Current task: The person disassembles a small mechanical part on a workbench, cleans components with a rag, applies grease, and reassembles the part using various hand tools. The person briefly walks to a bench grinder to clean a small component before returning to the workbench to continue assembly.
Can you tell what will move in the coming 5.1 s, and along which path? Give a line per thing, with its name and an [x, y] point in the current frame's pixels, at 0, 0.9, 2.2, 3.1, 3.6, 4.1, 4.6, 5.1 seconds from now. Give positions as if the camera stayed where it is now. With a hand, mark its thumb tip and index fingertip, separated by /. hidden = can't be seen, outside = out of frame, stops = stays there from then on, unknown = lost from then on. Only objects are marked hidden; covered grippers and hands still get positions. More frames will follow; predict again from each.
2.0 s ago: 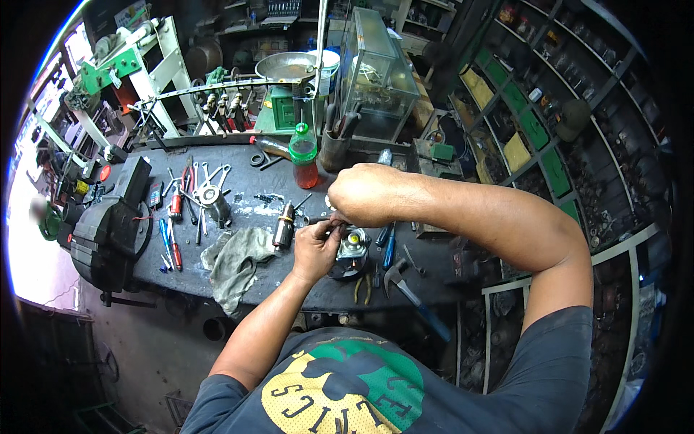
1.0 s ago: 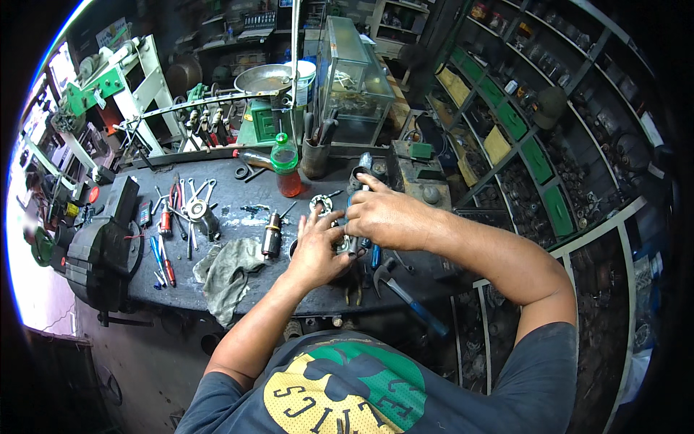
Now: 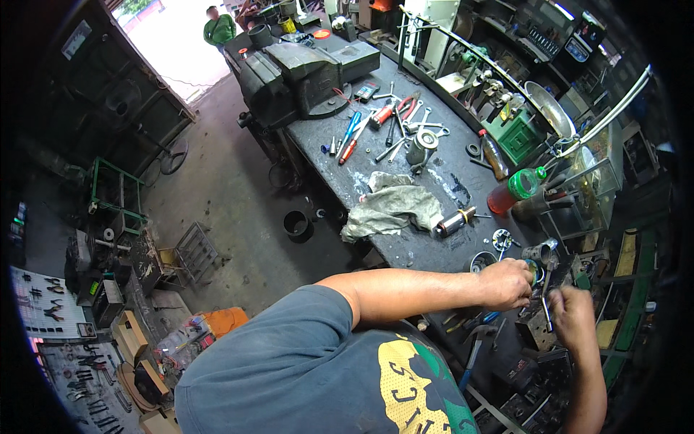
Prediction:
metal T-handle socket wrench: [545, 307] [520, 302] [525, 306] [525, 307] [518, 311] [509, 312] [531, 267] [517, 275]
silver starter motor gear housing: [497, 269] [487, 273] [485, 274] [488, 274] [486, 274] [483, 273] [500, 283] [495, 286]
left hand: [521, 307]/[521, 298] [512, 300]/[515, 291] [510, 297]/[515, 290] [511, 299]/[517, 290] [508, 299]/[512, 291] [503, 297]/[514, 286] [490, 304]/[512, 258] [487, 301]/[496, 267]
right hand: [551, 297]/[555, 298] [538, 300]/[539, 289] [534, 304]/[534, 294] [531, 301]/[530, 300] [524, 304]/[525, 301] [514, 302]/[519, 304] [531, 279]/[524, 266] [516, 276]/[522, 270]

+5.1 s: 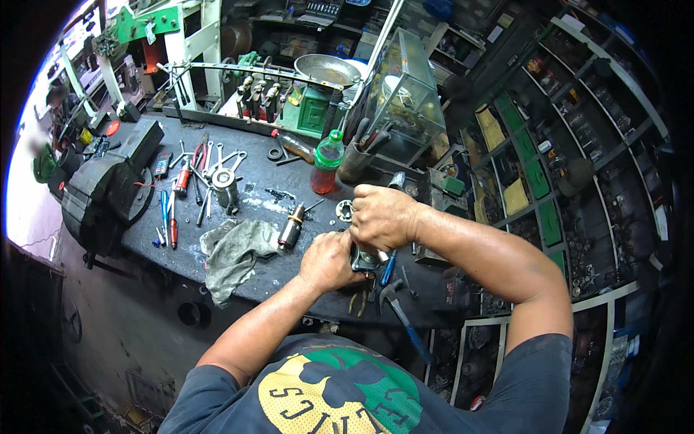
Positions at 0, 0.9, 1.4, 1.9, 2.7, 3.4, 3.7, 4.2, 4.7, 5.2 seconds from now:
metal T-handle socket wrench: [369, 239] [357, 243] [375, 274] [367, 262] [354, 252] [373, 270] [361, 251] [380, 265] [352, 257] [377, 262]
silver starter motor gear housing: [361, 258] [362, 262] [357, 261] [355, 271] [352, 274] [353, 271] [357, 263] [358, 267] stops
left hand: [365, 274]/[350, 242] [364, 272]/[352, 243] [363, 278]/[363, 234] [359, 269]/[362, 257] [358, 278]/[360, 264] [358, 274]/[360, 260] [360, 274]/[365, 259] stops
right hand: [368, 240]/[371, 232] [356, 237]/[363, 233] [378, 264]/[375, 262] [373, 269]/[376, 260] [373, 269]/[379, 267] [378, 255]/[359, 245] [366, 263]/[376, 259] [363, 246]/[379, 245] [373, 269]/[388, 262] [375, 248]/[336, 247]

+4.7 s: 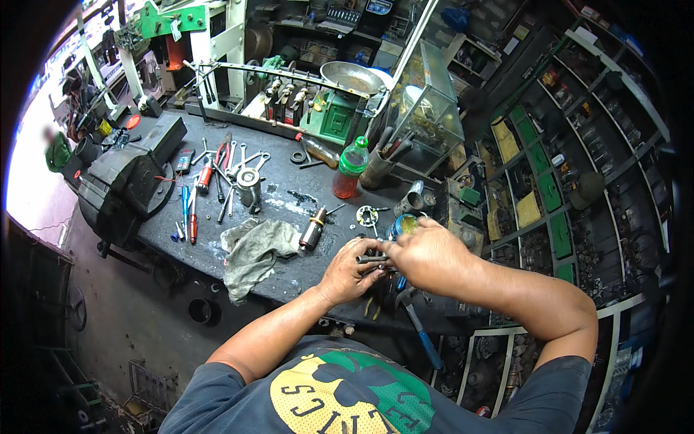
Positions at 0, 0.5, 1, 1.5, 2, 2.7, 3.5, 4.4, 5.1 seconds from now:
metal T-handle socket wrench: [375, 259] [398, 265] [397, 285] [393, 288] [422, 238] [417, 267] [407, 241] [386, 251] [392, 288]
left hand: [379, 274]/[385, 262] [379, 277]/[386, 259] [373, 271]/[368, 248] [374, 279]/[369, 251] [378, 279]/[373, 235] [380, 281]/[375, 237] [379, 280]/[378, 231] [377, 281]/[370, 242] [374, 277]/[371, 239]
right hand: [395, 271]/[409, 266] [399, 251]/[363, 248] [382, 272]/[382, 259] [381, 278]/[388, 267] [415, 238]/[410, 234] [418, 264]/[426, 258] [406, 236]/[396, 234] [392, 246]/[393, 242] [387, 280]/[391, 269]

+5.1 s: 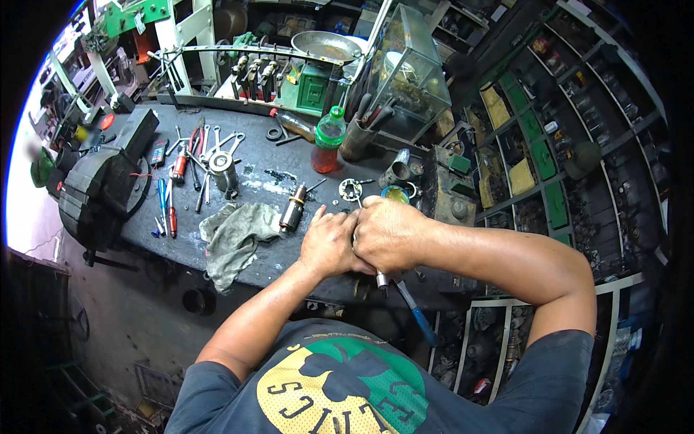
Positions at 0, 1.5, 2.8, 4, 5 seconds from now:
metal T-handle socket wrench: [380, 269] [418, 270] stops
dirty grey rag: [235, 238] [241, 230] [150, 221] [176, 230] [260, 241]
cylindrical metal motor casing: [224, 173] [224, 173] [224, 173] [239, 195] [276, 198]
left hand: [361, 256]/[355, 216] [223, 241]/[220, 236] [198, 232]/[208, 220] [218, 219]/[226, 206] [238, 212]/[265, 202]
right hand: [373, 262]/[377, 249] [361, 292]/[359, 281] [184, 212]/[196, 195] [232, 214]/[237, 182] [259, 268]/[257, 241]

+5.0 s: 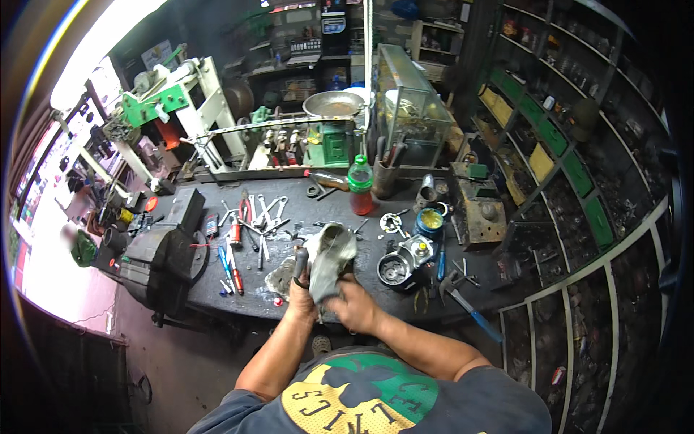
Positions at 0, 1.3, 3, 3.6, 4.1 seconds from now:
dirty grey rag: [326, 271] [319, 262] [345, 258] [314, 255] [316, 261]
cylindrical metal motor casing: [330, 241] [303, 238] [302, 253] [290, 243] [279, 238]
left hand: [301, 256]/[321, 246] [280, 240]/[316, 230] [295, 258]/[316, 243] [257, 242]/[289, 226] [249, 239]/[285, 222]
right hand: [328, 299]/[321, 277] [337, 255]/[337, 236] [312, 280]/[315, 268] [311, 271]/[310, 239] [312, 308]/[299, 283]

